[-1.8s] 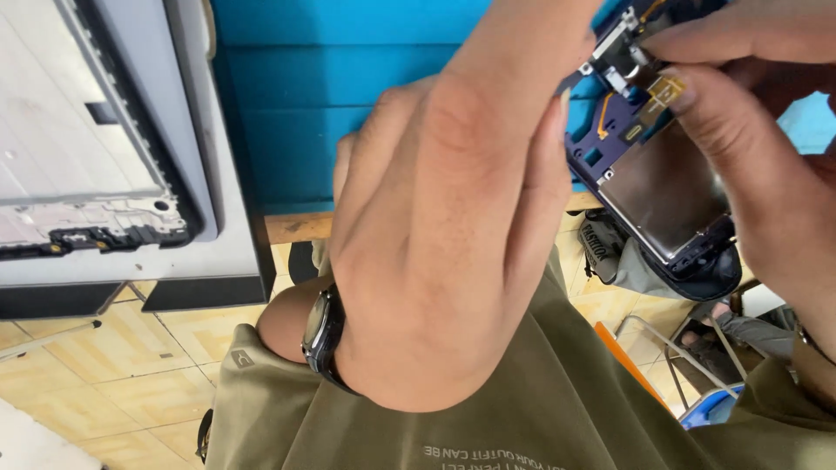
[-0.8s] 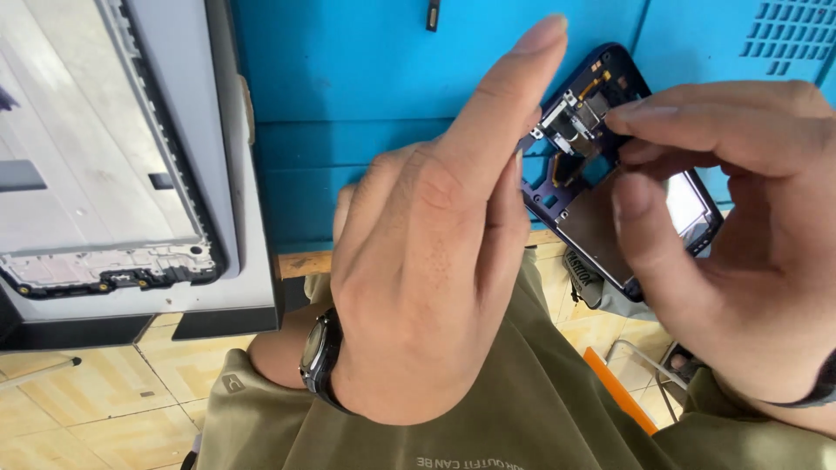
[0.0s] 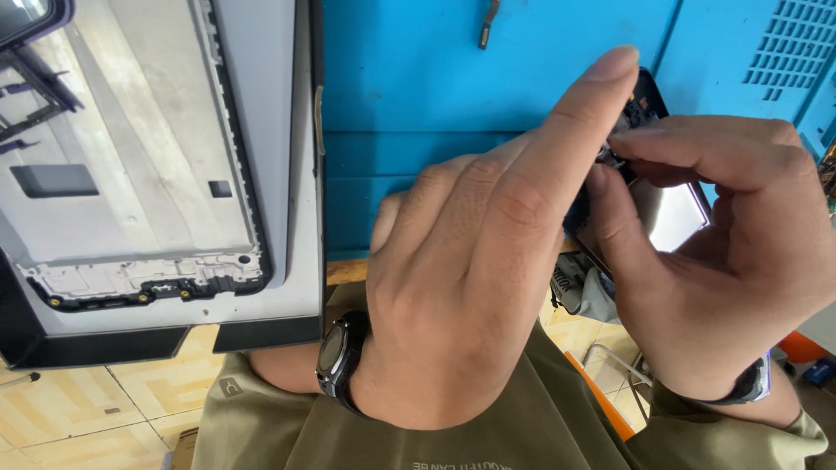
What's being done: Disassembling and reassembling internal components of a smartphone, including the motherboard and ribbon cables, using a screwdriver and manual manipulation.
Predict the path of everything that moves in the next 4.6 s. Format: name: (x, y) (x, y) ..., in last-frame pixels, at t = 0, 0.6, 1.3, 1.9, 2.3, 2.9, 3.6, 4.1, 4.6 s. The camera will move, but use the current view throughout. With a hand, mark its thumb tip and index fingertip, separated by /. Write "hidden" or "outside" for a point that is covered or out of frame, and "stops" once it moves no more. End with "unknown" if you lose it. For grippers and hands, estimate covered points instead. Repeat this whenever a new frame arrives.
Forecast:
purple phone frame with silver plate: (637, 187) (613, 197) (689, 217) (686, 192) (684, 176) (682, 164) (675, 159) (654, 162) (654, 160)
left hand: (518, 137)/(603, 88) (542, 160)/(602, 132) (718, 230)/(600, 177) (688, 257)/(628, 107) (668, 239)/(638, 127) (664, 242)/(636, 128) (646, 218)/(637, 127) (631, 146)/(633, 119) (631, 154)/(632, 115)
right hand: (593, 161)/(640, 137) (653, 186)/(657, 129) (732, 151)/(706, 99) (672, 136)/(693, 102) (660, 156)/(682, 123) (617, 156)/(669, 121) (614, 143)/(674, 126) (615, 135)/(651, 120) (602, 150)/(684, 127)

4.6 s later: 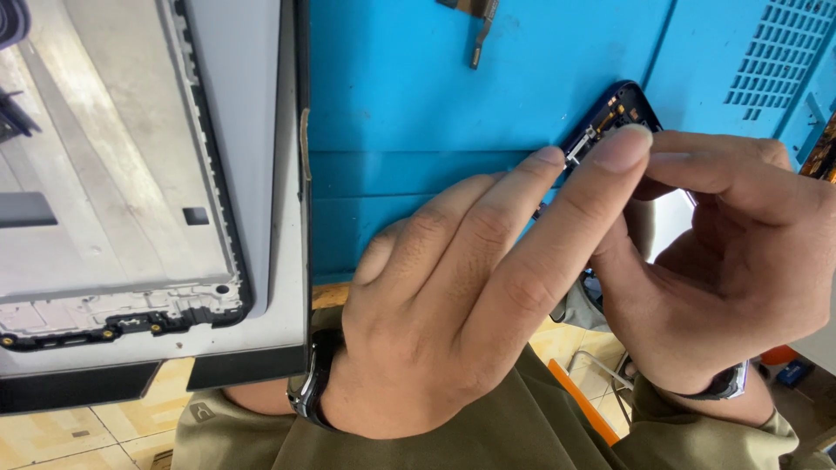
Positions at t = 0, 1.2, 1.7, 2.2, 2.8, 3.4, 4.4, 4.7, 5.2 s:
purple phone frame with silver plate: (632, 196) (644, 190) (729, 268) (770, 291) (641, 273) (586, 236) (590, 247) (593, 253) (594, 255)
left hand: (610, 192)/(611, 161) (625, 204)/(616, 159) (625, 302)/(629, 195) (694, 358)/(768, 386) (625, 383)/(648, 371) (568, 362)/(578, 333) (566, 364)/(579, 336) (565, 376)/(582, 345) (564, 376)/(580, 344)
right hand: (582, 180)/(660, 162) (586, 175)/(671, 164) outside outside outside unknown

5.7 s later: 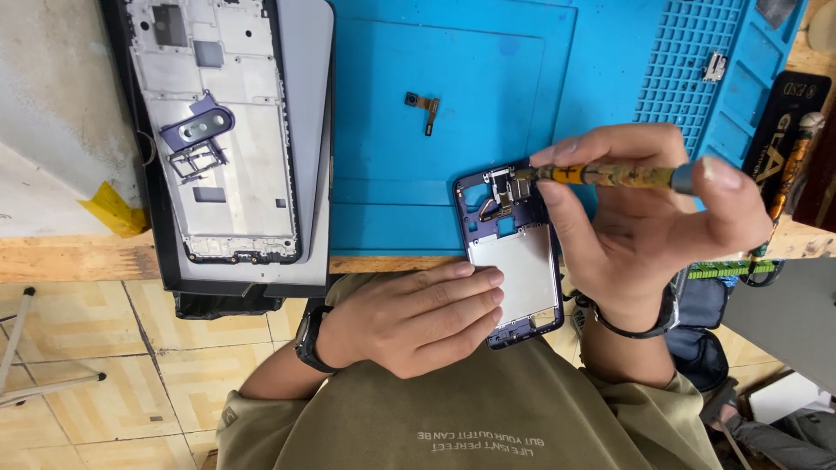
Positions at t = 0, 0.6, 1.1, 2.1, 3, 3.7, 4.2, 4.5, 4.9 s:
worn yellow precision screwdriver: (614, 175) (689, 171) (740, 256) (786, 253) (532, 186) (497, 216) (510, 216) (509, 219) (500, 224)
left hand: (484, 329)/(502, 310) (488, 324)/(499, 310) (492, 326)/(510, 313) (492, 323)/(510, 311) (476, 321)/(487, 304) (477, 321)/(485, 308) (479, 321)/(485, 306) (479, 325)/(484, 311) (476, 330)/(483, 313)
right hand: (545, 175)/(694, 163) (608, 172)/(835, 200) (686, 208)/(699, 195) (720, 219)/(731, 206) (513, 186)/(603, 190) (486, 195)/(554, 214) (513, 222)/(585, 229) (538, 206)/(593, 215) (494, 216)/(576, 224)

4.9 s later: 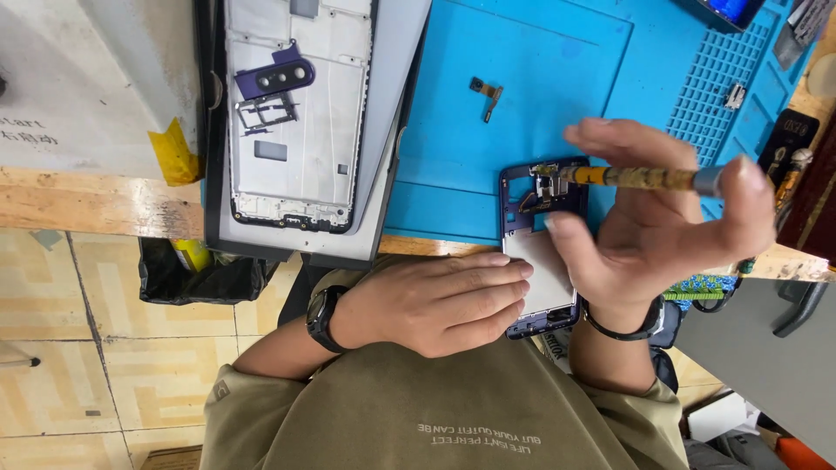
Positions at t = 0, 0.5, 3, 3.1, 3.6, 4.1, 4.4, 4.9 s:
purple phone frame with silver plate: (543, 248) (541, 247) (578, 249) (574, 246) (577, 232) (582, 227) stops
worn yellow precision screwdriver: (634, 178) (655, 172) hidden hidden hidden hidden hidden hidden
left hand: (514, 311)/(523, 294) (518, 308)/(523, 296) (562, 326)/(565, 320) (568, 316)/(559, 320) (552, 329)/(563, 305) (528, 184)/(552, 151) stops
right hand: (566, 193)/(717, 179) (593, 160)/(765, 168) unknown

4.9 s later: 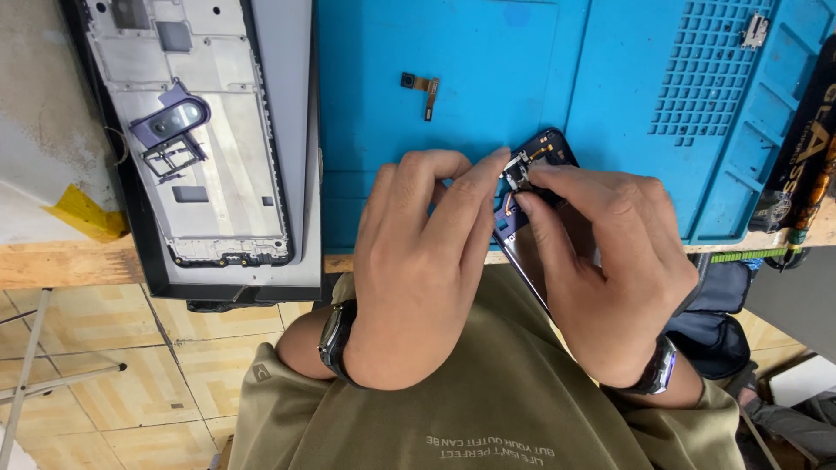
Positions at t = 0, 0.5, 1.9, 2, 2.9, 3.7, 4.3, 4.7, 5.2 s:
purple phone frame with silver plate: (551, 225) (547, 225) (512, 204) (508, 203) (513, 198) (521, 195) (516, 196) stops
left hand: (485, 186)/(504, 153) (497, 181)/(500, 153) (482, 157)/(479, 152) (476, 153)/(475, 151) (456, 140)/(467, 144) (477, 136)/(480, 128) (459, 136)/(476, 136) (461, 138)/(473, 137) (461, 138)/(469, 134)
right hand: (526, 187)/(540, 176) (540, 187)/(537, 179) (539, 189)/(531, 189) (537, 190)/(530, 187) (529, 154)/(549, 135) (531, 150)/(546, 134) (528, 146)/(551, 131) stops

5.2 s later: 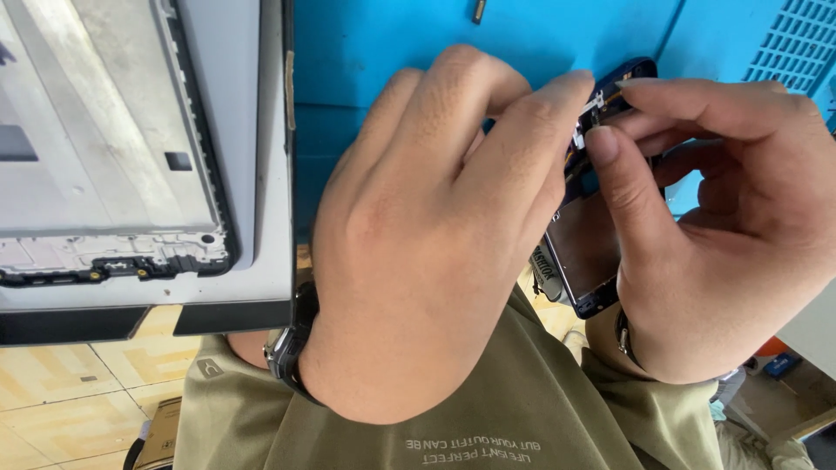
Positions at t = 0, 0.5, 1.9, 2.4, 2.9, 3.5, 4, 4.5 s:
purple phone frame with silver plate: (597, 189) (603, 186) (620, 184) (612, 182) (632, 177) (658, 166) (649, 162) (665, 166)
left hand: (538, 88)/(573, 86) (536, 91)/(578, 78) (572, 76)/(602, 88) (553, 54)/(594, 92) (600, 68)/(616, 74) (617, 80)/(639, 51) (612, 74)/(635, 49) (642, 80)/(647, 55)
right hand: (597, 111)/(651, 94) (601, 110)/(653, 92) (663, 150)/(645, 148) (633, 149)/(594, 131) (629, 171)/(607, 140) (616, 175)/(611, 139) (660, 186)/(634, 158) (663, 217)/(631, 174)

